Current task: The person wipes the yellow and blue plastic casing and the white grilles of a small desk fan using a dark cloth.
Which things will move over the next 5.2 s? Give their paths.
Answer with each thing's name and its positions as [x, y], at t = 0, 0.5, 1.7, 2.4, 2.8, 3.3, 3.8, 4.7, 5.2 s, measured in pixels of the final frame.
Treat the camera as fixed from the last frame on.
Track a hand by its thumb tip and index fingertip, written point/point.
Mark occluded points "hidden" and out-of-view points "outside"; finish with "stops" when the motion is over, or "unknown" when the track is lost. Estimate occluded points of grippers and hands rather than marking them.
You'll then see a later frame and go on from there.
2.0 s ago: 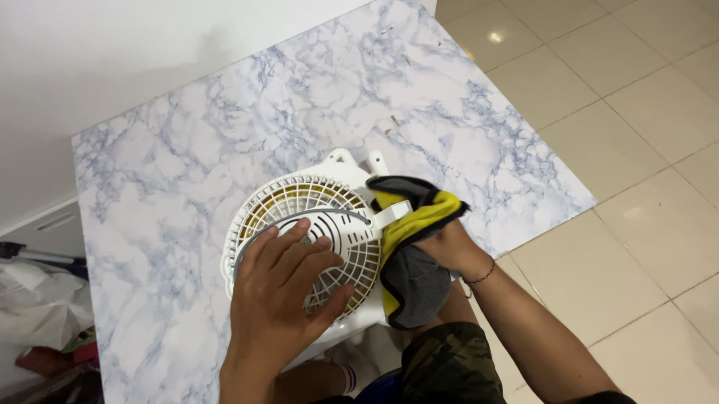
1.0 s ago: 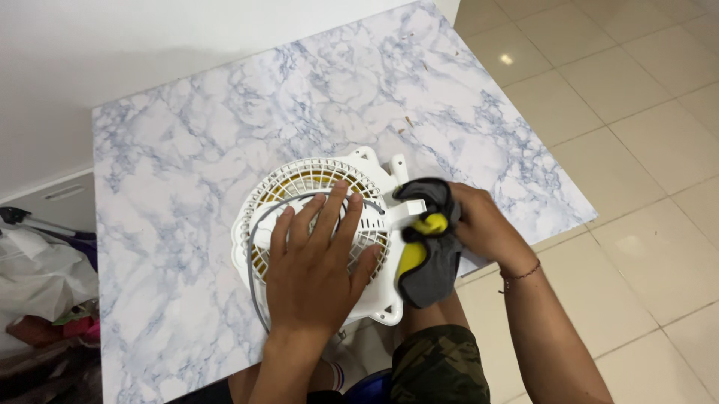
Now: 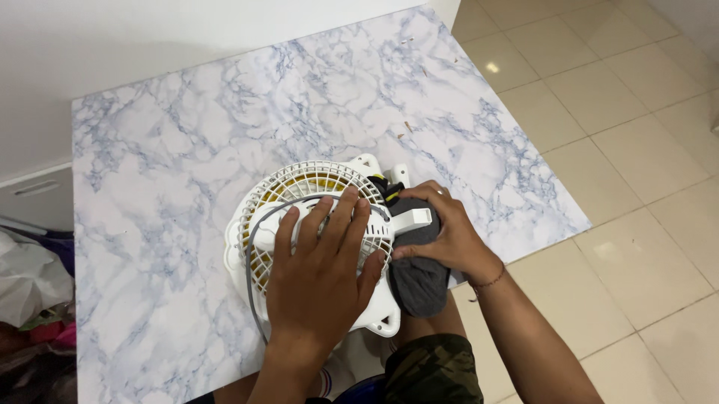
small white desk fan: [313, 240] [315, 238] [319, 242] [322, 250] [323, 250] [325, 241] [323, 237] [330, 239] [327, 243]
dark gray and yellow cloth: [417, 247] [416, 228] [412, 255] [420, 267] [441, 221] [381, 222] [389, 206] [428, 250] [410, 223]
left hand: [380, 254]/[362, 204] [380, 255]/[361, 204] [378, 259]/[360, 208] [372, 269]/[365, 219] [374, 281]/[362, 225] [363, 255]/[341, 236] [362, 254]/[351, 225] [374, 251]/[366, 218] [380, 253]/[370, 223]
right hand: [396, 261]/[399, 195] [404, 237]/[420, 190] [404, 250]/[413, 192] [433, 261]/[417, 263] [444, 215]/[451, 162] [410, 254]/[383, 210] [368, 162]/[356, 136] [412, 245]/[411, 221] [394, 170]/[395, 144]

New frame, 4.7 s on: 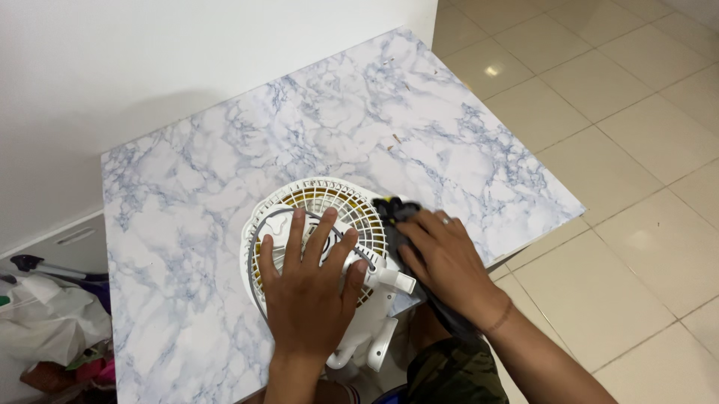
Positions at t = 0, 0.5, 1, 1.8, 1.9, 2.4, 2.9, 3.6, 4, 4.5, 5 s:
small white desk fan: [320, 254] [318, 257] [317, 260] [312, 276] [313, 278] [314, 272] [317, 264] [310, 265] [306, 267] [309, 267] [316, 266]
dark gray and yellow cloth: [418, 256] [400, 233] [404, 237] [405, 278] [408, 275] [407, 260] [430, 248] [410, 252] [401, 249] [405, 232] [426, 229]
right hand: [402, 252]/[399, 230] [379, 185]/[377, 161] [391, 225]/[387, 191] [393, 296]/[386, 251] [398, 286]/[394, 249] [401, 253]/[411, 232] [442, 249]/[454, 215] [396, 255]/[412, 228] [388, 245]/[406, 224] [408, 236]/[416, 222] [431, 243]/[437, 221]

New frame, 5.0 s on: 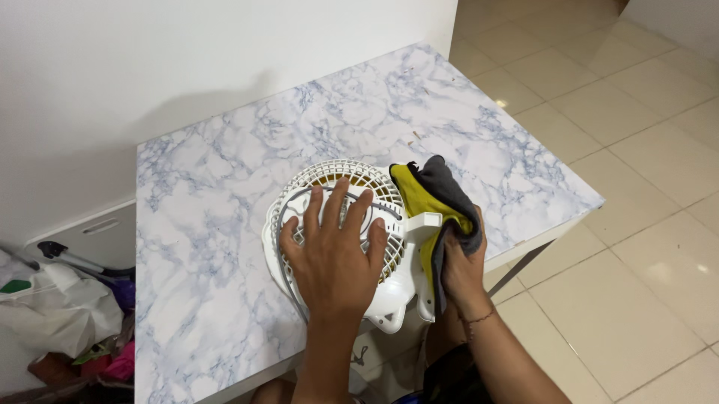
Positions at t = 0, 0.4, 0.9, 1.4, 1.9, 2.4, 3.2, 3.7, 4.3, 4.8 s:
small white desk fan: [339, 235] [337, 234] [342, 233] [342, 229] [349, 236] [349, 243] [350, 242] [351, 248] [341, 252] [342, 249]
dark gray and yellow cloth: [442, 213] [425, 238] [425, 234] [428, 237] [446, 235] [440, 212] [405, 226] [424, 249] [415, 244] [410, 222]
left hand: [378, 224]/[367, 197] [379, 222]/[369, 197] [382, 218]/[373, 196] [381, 217]/[371, 197] [376, 228]/[371, 204] [368, 257]/[375, 235] [377, 262]/[364, 212] [367, 273]/[381, 208] [390, 246]/[379, 214] [380, 250]/[362, 207]
right hand: [447, 227]/[452, 206] [411, 258]/[420, 206] [415, 239]/[421, 212] [414, 250]/[421, 210] [444, 238]/[442, 202] [441, 227]/[442, 170] [380, 209]/[380, 169] [417, 246]/[420, 205] [407, 241]/[409, 195] [404, 218]/[400, 183]

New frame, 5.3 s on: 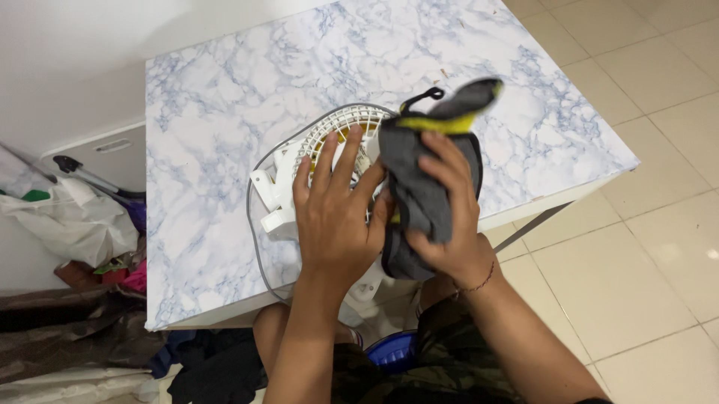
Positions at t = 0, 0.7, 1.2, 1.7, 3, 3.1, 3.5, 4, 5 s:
dark gray and yellow cloth: [431, 180] [423, 175] [431, 197] [405, 177] [436, 182] [425, 174] [377, 166] [399, 182] [436, 173]
left hand: [383, 189]/[381, 163] [230, 153]/[233, 137] [363, 180]/[354, 137] [372, 201]/[350, 144] [400, 266]/[310, 211] [400, 266]/[313, 207] [400, 262]/[305, 215] [397, 258]/[315, 210] [395, 259]/[345, 207]
right hand: [409, 219]/[424, 162] [412, 188]/[414, 131] [416, 211]/[428, 154] [354, 210]/[350, 136] [444, 177]/[428, 131] [434, 173]/[413, 129] [335, 203]/[313, 156] [367, 240]/[355, 190] [444, 148]/[431, 112]

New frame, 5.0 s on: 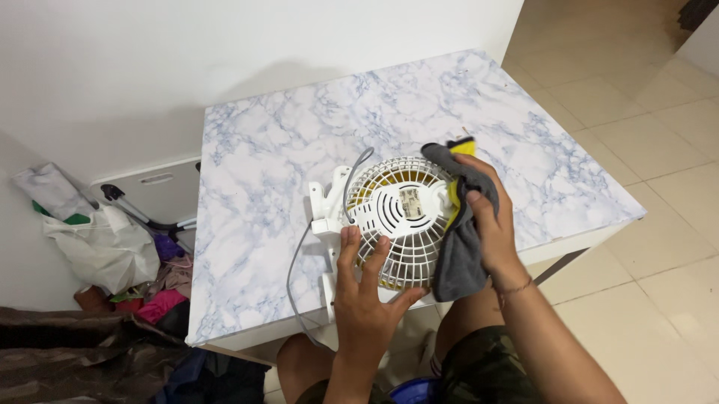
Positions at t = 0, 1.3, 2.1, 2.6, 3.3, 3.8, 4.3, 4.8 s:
dark gray and yellow cloth: [462, 218] [389, 231] [398, 214] [443, 198] [449, 232] [388, 230] [432, 219] [456, 218]
left hand: [424, 293]/[386, 241] [388, 297]/[304, 236] [399, 310]/[351, 245] [392, 300]/[359, 243] [385, 296]/[349, 231] [394, 295]/[306, 229] [390, 303]/[361, 238] [444, 251]/[423, 202]
right hand: [470, 196]/[457, 168] [370, 295]/[349, 269] [364, 216]/[350, 183] [430, 164]/[413, 154] [412, 284]/[424, 237] [373, 281]/[354, 270] [430, 221]/[425, 180] [458, 206]/[462, 175]

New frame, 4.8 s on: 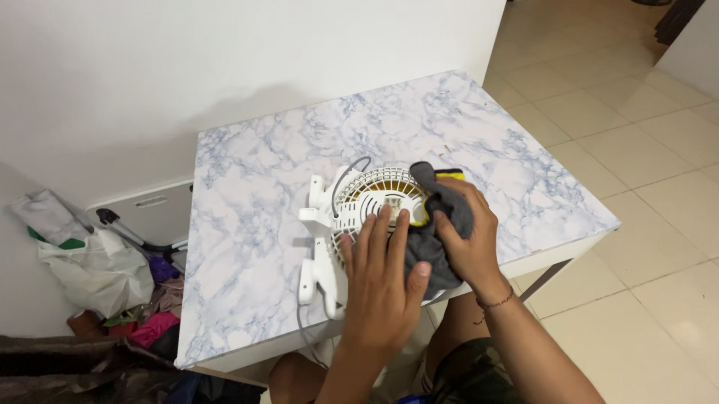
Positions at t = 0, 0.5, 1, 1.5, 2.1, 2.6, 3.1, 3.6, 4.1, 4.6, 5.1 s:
small white desk fan: [380, 226] [367, 226] [373, 225] [377, 221] [375, 223] [377, 223] [376, 219] [379, 215] [379, 217] [369, 216] [369, 215]
dark gray and yellow cloth: [437, 228] [433, 232] [430, 215] [448, 241] [434, 221] [440, 250] [437, 232] [441, 234] [440, 245] [432, 231] [430, 226]
left hand: [423, 260]/[403, 214] [402, 237]/[395, 218] [412, 253]/[402, 219] [415, 232]/[388, 212] [401, 233]/[399, 212] [401, 240]/[403, 218] [402, 233]/[397, 212] [401, 236]/[399, 210] [406, 235]/[399, 211] [404, 235]/[394, 208] [406, 241]/[400, 210]
right hand: [439, 216]/[440, 186] [438, 249]/[428, 213] [416, 178]/[404, 163] [454, 227]/[453, 197] [424, 183]/[416, 168] [447, 254]/[443, 208] [440, 209]/[435, 182] [443, 214]/[435, 178] [441, 259]/[436, 213] [440, 223]/[427, 182] [425, 203]/[410, 169]

